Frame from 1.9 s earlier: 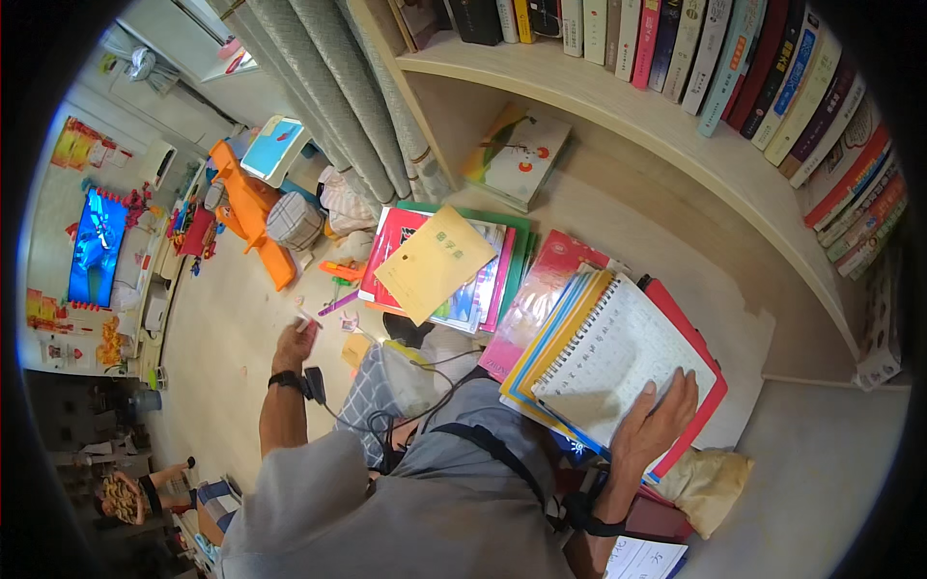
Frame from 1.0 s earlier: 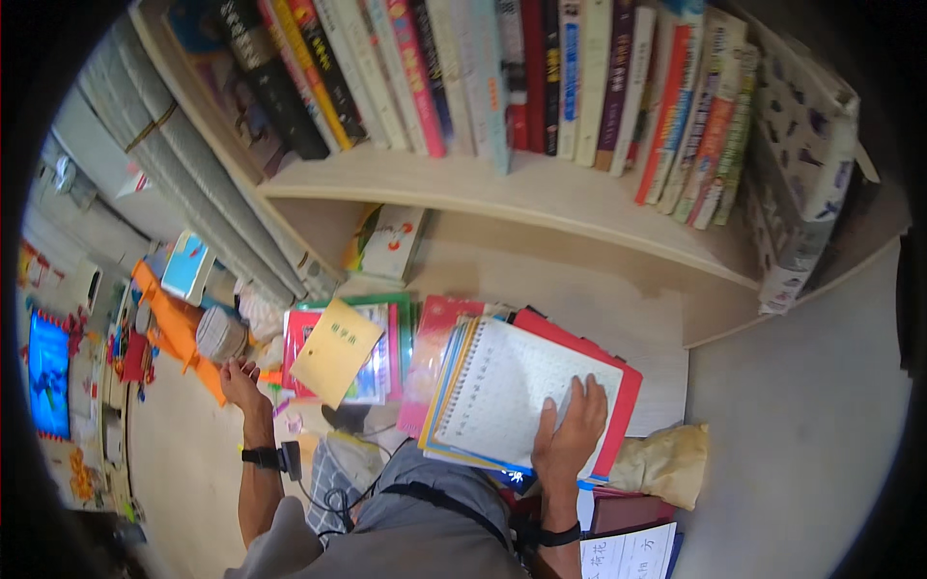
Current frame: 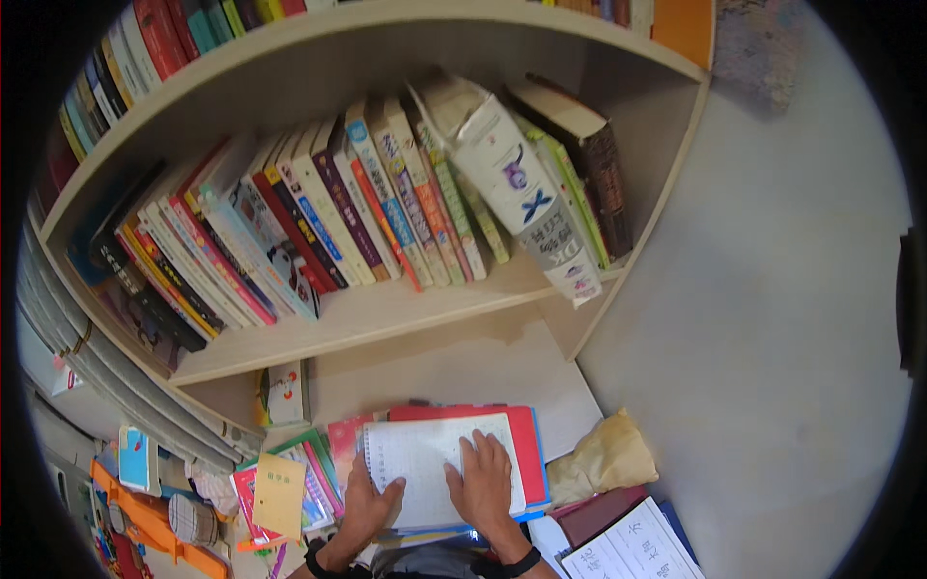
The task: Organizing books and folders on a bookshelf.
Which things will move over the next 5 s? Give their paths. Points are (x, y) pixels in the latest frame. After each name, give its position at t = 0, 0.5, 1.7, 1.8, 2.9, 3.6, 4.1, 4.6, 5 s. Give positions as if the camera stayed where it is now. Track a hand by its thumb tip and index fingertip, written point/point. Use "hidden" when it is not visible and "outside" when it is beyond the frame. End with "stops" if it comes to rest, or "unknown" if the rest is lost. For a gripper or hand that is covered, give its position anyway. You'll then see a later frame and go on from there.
left hand: (400, 480)/(374, 448) (403, 475)/(376, 446) (439, 484)/(438, 445) (445, 488)/(447, 448) (439, 485)/(443, 443) (456, 482)/(444, 441) (443, 481)/(439, 437) (449, 479)/(443, 438) (447, 478)/(446, 437)
right hand: (451, 465)/(467, 439) (456, 466)/(476, 438) (478, 468)/(507, 446) (477, 471)/(505, 449) (624, 574)/(660, 564) outside outside outside outside

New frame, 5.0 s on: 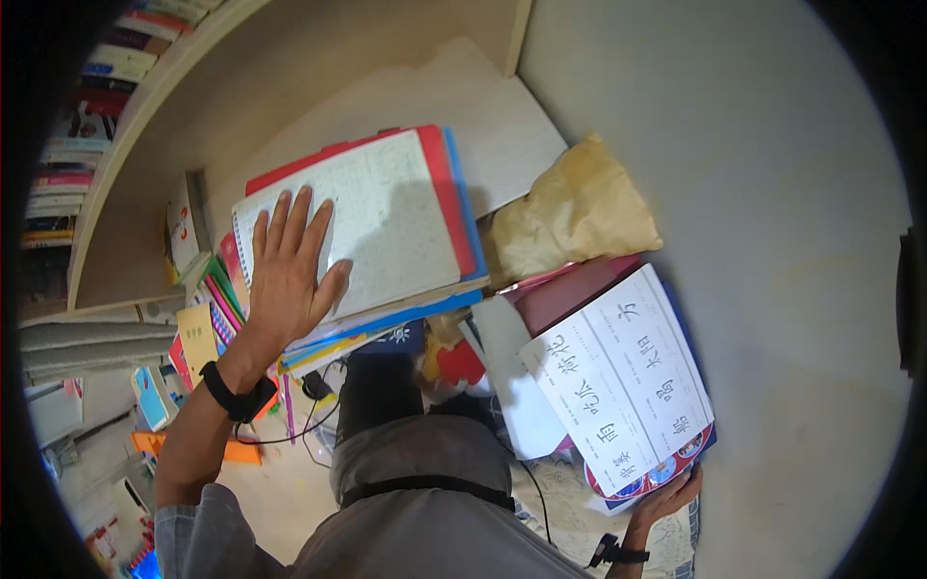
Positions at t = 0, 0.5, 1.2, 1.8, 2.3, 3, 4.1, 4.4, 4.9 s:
left hand: (339, 259)/(324, 201) (349, 259)/(335, 202) (359, 259)/(340, 200) (249, 259)/(226, 187) unknown
right hand: (683, 470)/(696, 460) (675, 454)/(693, 445) (687, 441)/(690, 437) (682, 451)/(701, 441) (643, 503)/(655, 486) unknown

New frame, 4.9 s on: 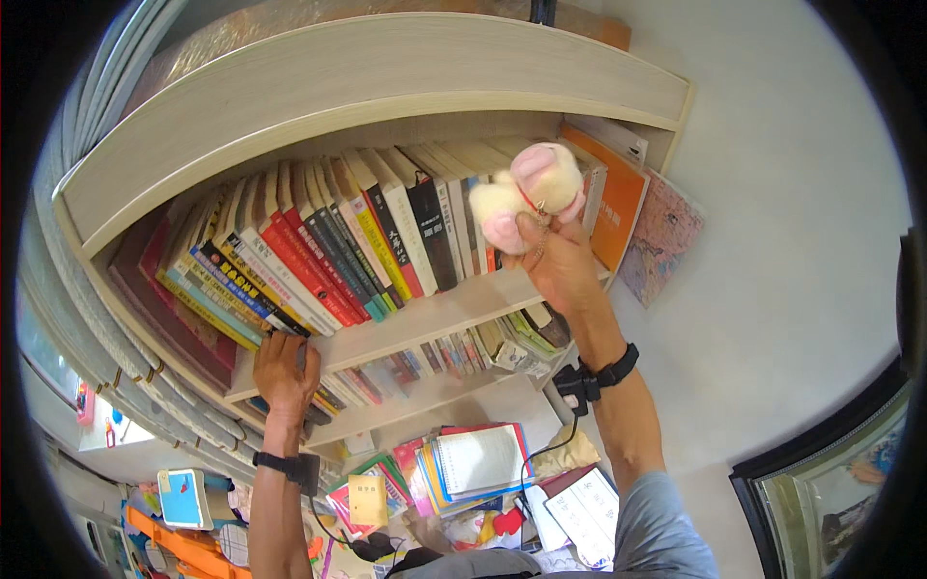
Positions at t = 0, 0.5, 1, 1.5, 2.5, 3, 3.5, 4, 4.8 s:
pink and cream plush toy: (527, 197) (451, 369) (379, 477) outside hidden hidden hidden hidden hidden
left hand: (310, 342)/(304, 340) (325, 376)/(333, 365) (393, 488)/(381, 456) (293, 574)/(296, 567) (240, 488)/(236, 467) (252, 341)/(227, 319) (244, 316)/(231, 293) (235, 308)/(218, 277) (231, 290)/(219, 279)
right hand: (525, 214)/(518, 182) (481, 348)/(446, 357) (400, 481)/(391, 466) (427, 466)/(413, 444) (537, 449)/(530, 431) (587, 495)/(585, 479) (584, 511)/(585, 496) (513, 420)/(519, 390) (379, 252)/(401, 180)

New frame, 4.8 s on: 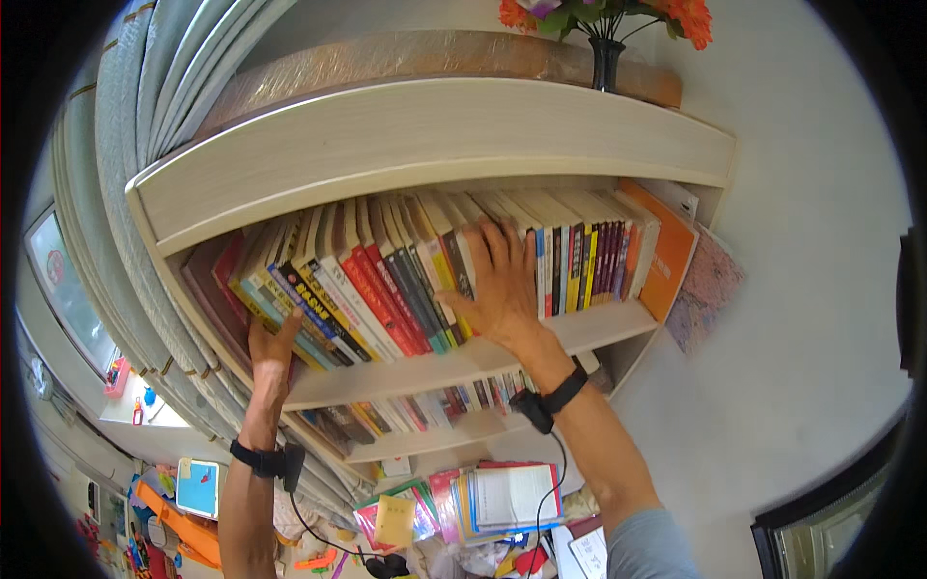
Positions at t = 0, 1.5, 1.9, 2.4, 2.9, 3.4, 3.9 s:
yellow book: (265, 316) (286, 290) (293, 281) (292, 281) (297, 303) stops
light blue book: (281, 318) (293, 294) (293, 295) (293, 291) (304, 316) stops
gray and white book: (294, 316) (304, 298) (302, 298) (310, 316) (318, 332) (318, 332) hidden
tan book with black lettering: (304, 313) (317, 298) (315, 292) (322, 315) (330, 336) (330, 336) hidden
row of assorted books: (456, 275) (479, 279) (443, 270) (434, 270) (436, 270) (439, 270) (452, 270)
left hand: (292, 307)/(279, 295) (333, 305)/(297, 292) (348, 305)/(301, 290) (343, 312)/(299, 288) (338, 348)/(304, 319) (357, 340)/(304, 305) (358, 337)/(311, 304)
right hand: (440, 289)/(465, 224) (474, 277)/(504, 219) (354, 294)/(343, 239) (294, 296)/(289, 253) (292, 291)/(290, 253) (289, 290)/(287, 249) (309, 307)/(280, 269)

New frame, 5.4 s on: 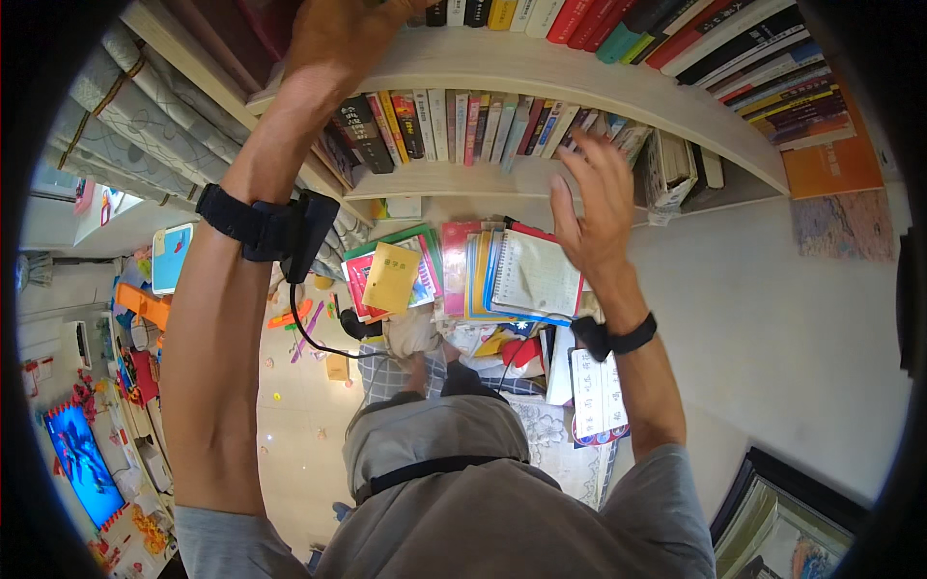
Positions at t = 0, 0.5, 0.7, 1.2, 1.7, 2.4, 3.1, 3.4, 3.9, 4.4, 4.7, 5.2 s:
row of assorted books: (688, 36) (709, 13) (715, 14) (712, 1) outside outside outside stops
left hand: outside (435, 7)/outside (436, 8)/outside (435, 16)/outside (433, 17)/outside (429, 9)/outside (355, 12)/outside (331, 11)/outside outside (327, 8)/outside outside outside
right hand: (560, 175)/(565, 146) (545, 214)/(553, 193) (564, 123)/(577, 89) unknown

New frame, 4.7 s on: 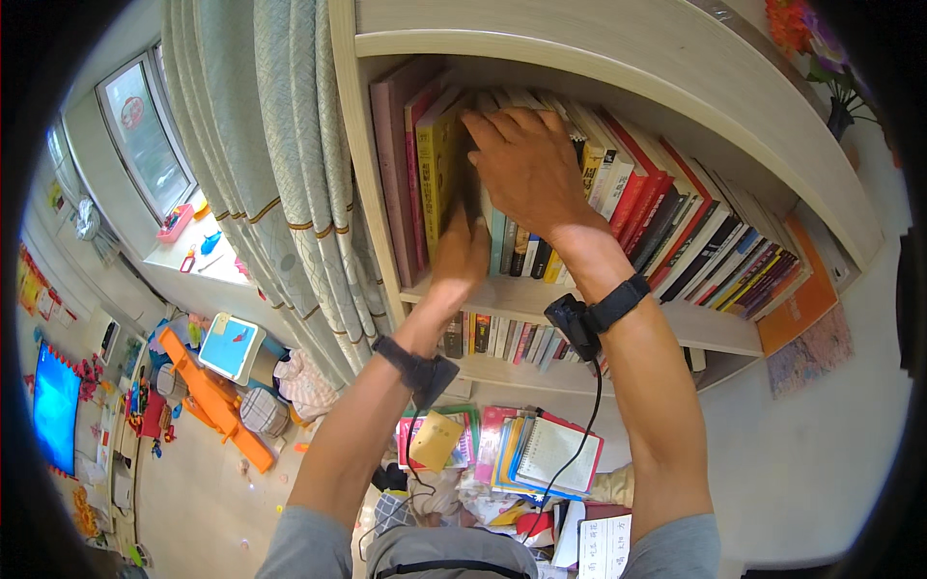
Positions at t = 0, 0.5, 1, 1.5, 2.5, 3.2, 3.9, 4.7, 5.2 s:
light blue book: (497, 234) (497, 234) (461, 181) (443, 175) (446, 188) stops
gray and white book: (508, 243) (508, 243) (508, 243) (508, 243) (512, 221) (461, 183) (471, 199) (456, 198) (456, 198)
tan book with black lettering: (520, 249) (520, 249) (520, 249) (520, 249) (524, 231) (471, 197) (466, 191) (462, 185) (471, 187)
left hand: (480, 214)/(460, 182) (485, 206)/(452, 183) (481, 224)/(457, 199) (463, 216)/(450, 204) (525, 233)/(474, 195) (474, 230)/(447, 221) (498, 232)/(504, 216) (519, 191)/(518, 169) (520, 214)/(497, 209)
right hand: (478, 148)/(472, 116) (487, 137)/(484, 110) (487, 144)/(479, 110) (488, 156)/(475, 119) (502, 143)/(476, 109) (462, 160)/(464, 107) (459, 169)/(463, 127) (507, 141)/(479, 98) (507, 135)/(487, 97)

